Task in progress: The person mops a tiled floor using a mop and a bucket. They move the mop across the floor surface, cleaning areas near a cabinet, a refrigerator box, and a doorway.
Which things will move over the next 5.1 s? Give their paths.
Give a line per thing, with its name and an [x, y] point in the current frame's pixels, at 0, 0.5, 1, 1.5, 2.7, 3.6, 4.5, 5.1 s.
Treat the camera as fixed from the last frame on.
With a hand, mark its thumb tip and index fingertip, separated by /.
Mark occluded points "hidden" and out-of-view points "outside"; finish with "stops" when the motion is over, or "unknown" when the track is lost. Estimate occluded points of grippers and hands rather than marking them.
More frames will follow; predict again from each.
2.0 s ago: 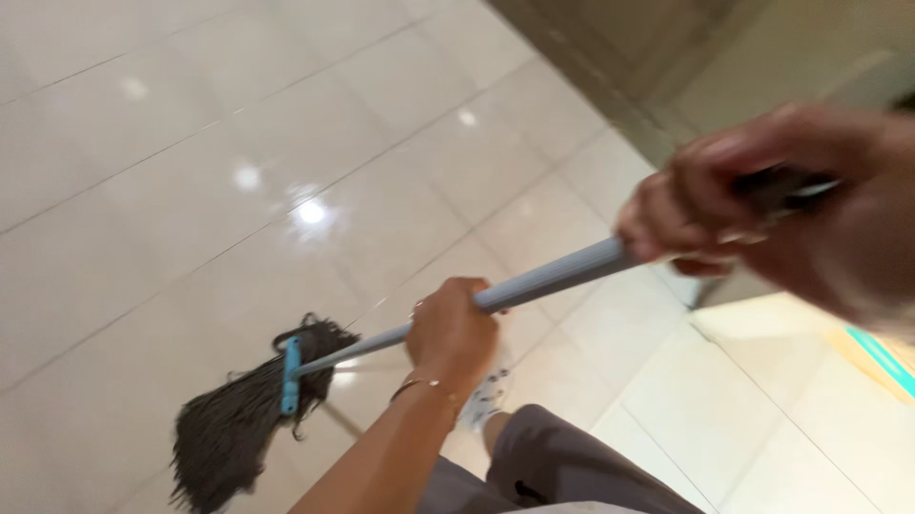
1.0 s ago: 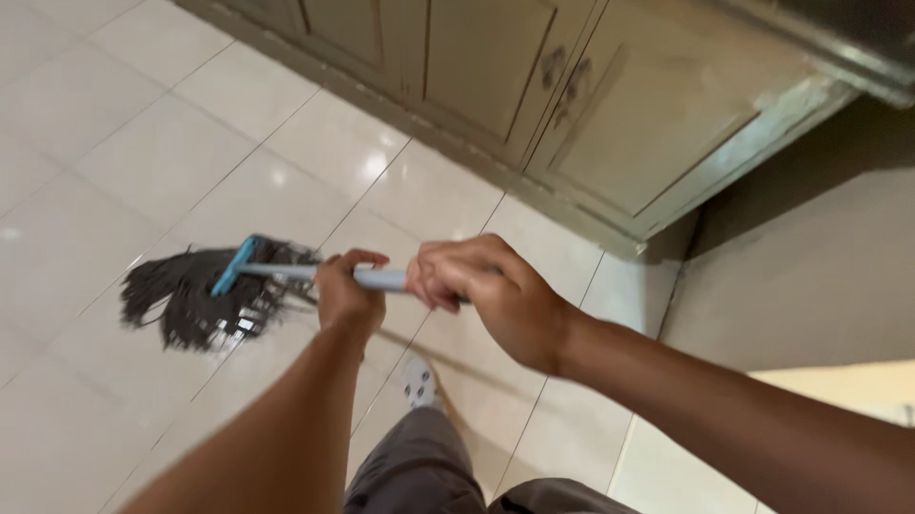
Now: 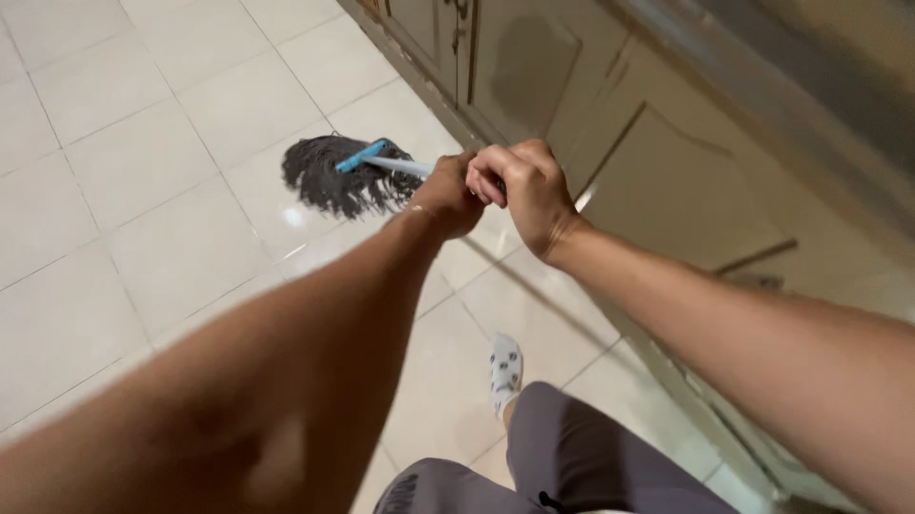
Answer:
string mop with grey handle: [415, 168] [545, 94] outside [559, 95] [337, 261] outside outside outside
left hand: [491, 194]/[482, 176] [600, 139]/[617, 119] [494, 27]/[487, 7] [586, 150]/[583, 148] [389, 280]/[379, 258] outside outside outside
right hand: [489, 166]/[504, 206] outside/[795, 1] outside [759, 23]/[773, 80] [425, 257]/[448, 304] outside unknown

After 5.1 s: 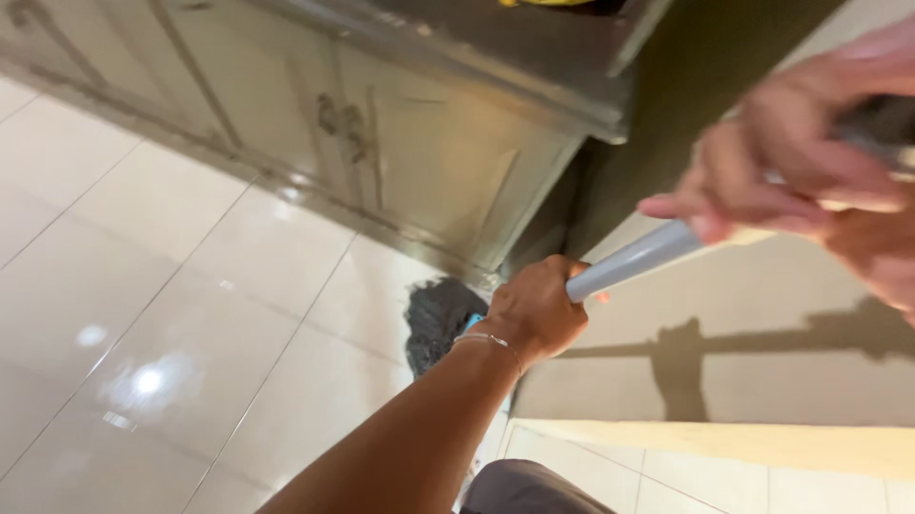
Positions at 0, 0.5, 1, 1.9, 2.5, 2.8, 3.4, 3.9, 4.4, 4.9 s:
string mop with grey handle: [572, 290] [285, 342] [466, 433] outside outside outside outside outside outside outside
left hand: [567, 303]/[598, 291] [320, 347]/[324, 321] [464, 404]/[486, 399] outside outside outside outside outside outside outside
right hand: [789, 126]/[855, 192] [341, 348]/[364, 403] [719, 512]/outside outside outside outside outside outside outside outside

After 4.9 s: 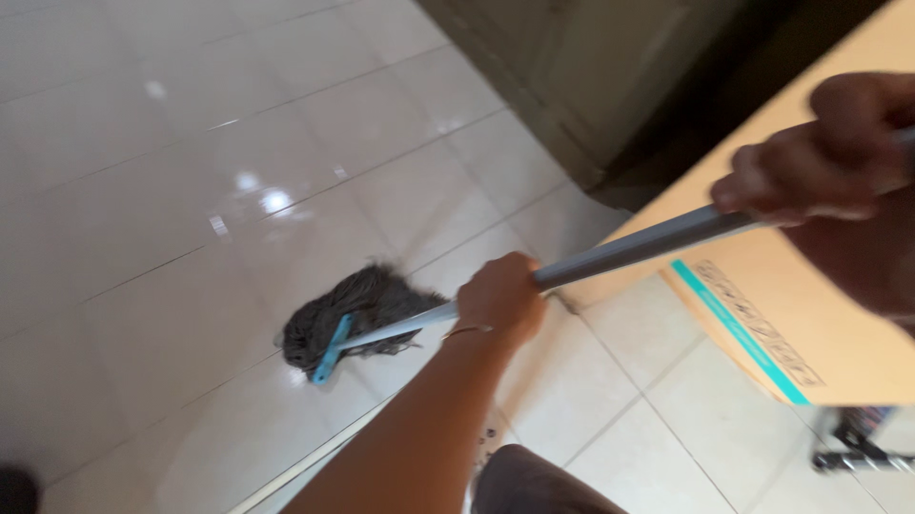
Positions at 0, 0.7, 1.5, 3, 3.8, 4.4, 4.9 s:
string mop with grey handle: [457, 308] [316, 385] [491, 318] outside outside outside outside
black bucket: [11, 491] [11, 491] [11, 491] [11, 491] [11, 491] outside outside
left hand: [528, 297]/[537, 282] [400, 362]/[420, 360] [576, 279]/[570, 274] outside outside outside outside
right hand: [854, 150]/[893, 179] [589, 243]/[622, 310] [832, 32]/[827, 100] outside unknown

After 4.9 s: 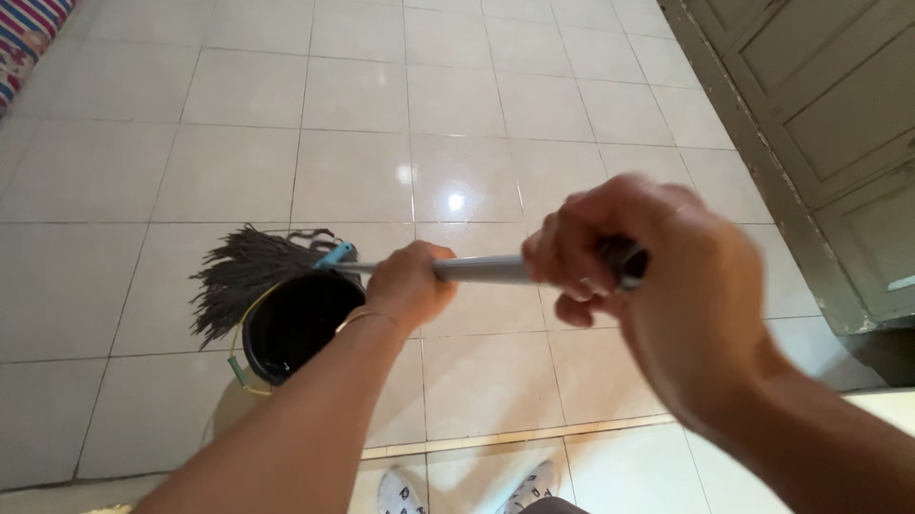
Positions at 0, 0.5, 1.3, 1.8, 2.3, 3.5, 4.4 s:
string mop with grey handle: [393, 268] [467, 318] [473, 373] [583, 391] [746, 445] [695, 221] [745, 167]
black bucket: [303, 328] [319, 376] [339, 448] [469, 468] [256, 374] stops
left hand: [451, 275]/[461, 277] [560, 302]/[532, 335] [537, 366]/[523, 370] [579, 383]/[568, 371] [729, 425]/[739, 416] [706, 254]/[694, 246] [717, 203]/[711, 189]
right hand: [608, 213]/[604, 266] [832, 180]/[864, 289] [827, 408]/[777, 458] [837, 421]/[810, 469] outside [814, 235]/[814, 262] [876, 153]/[874, 187]

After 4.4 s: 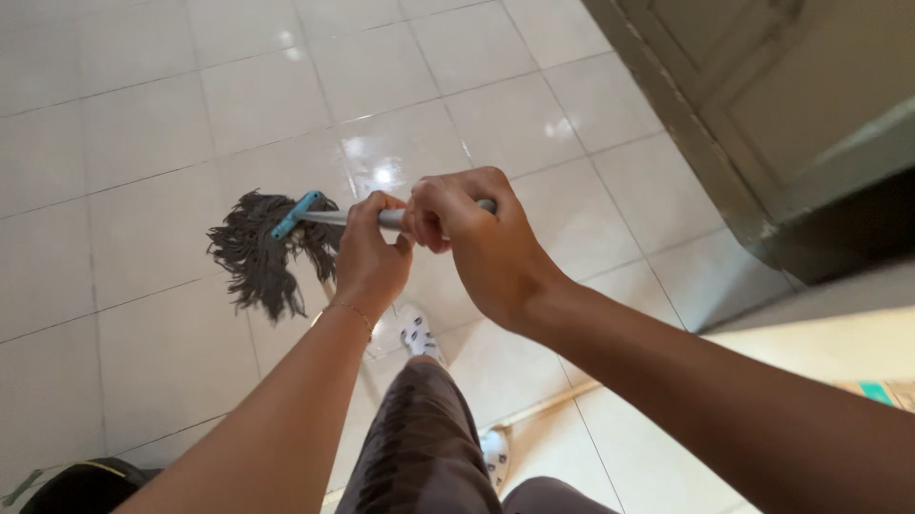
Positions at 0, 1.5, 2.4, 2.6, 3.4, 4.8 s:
string mop with grey handle: [350, 218] outside outside outside [516, 55] outside
left hand: [412, 233]/[401, 216] outside outside outside [584, 95]/[601, 94] [562, 457]/[566, 431]
right hand: [426, 198]/[449, 246] outside outside outside outside outside

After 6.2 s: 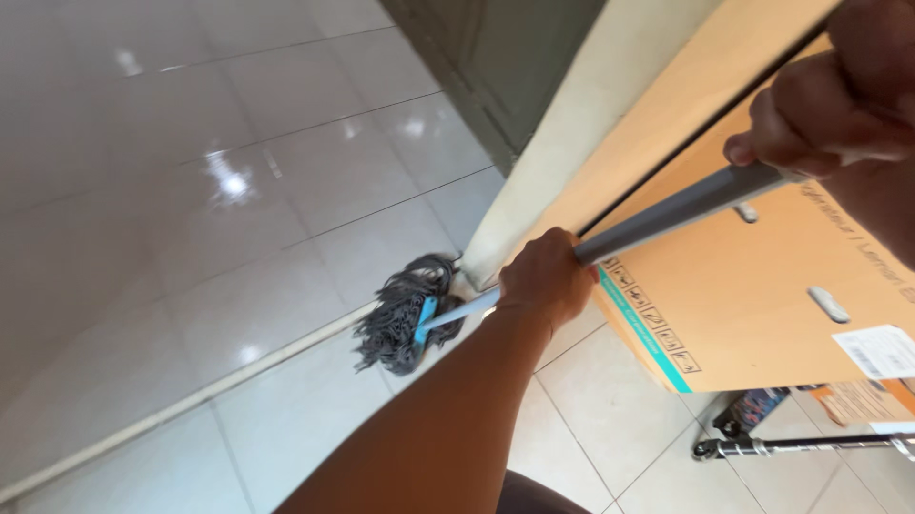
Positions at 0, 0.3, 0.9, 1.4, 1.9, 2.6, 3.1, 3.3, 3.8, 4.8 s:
string mop with grey handle: [500, 296] [362, 429] [532, 261] [462, 277] outside outside outside hidden outside hidden
left hand: [588, 266]/[592, 276] [455, 361]/[467, 369] [565, 248]/[592, 246] [538, 240]/[539, 245] [61, 490]/[12, 471] outside outside outside outside outside
right hand: [873, 51]/[905, 108] [717, 164]/[726, 246] outside/[874, 52] [681, 50]/[728, 64] outside outside unknown

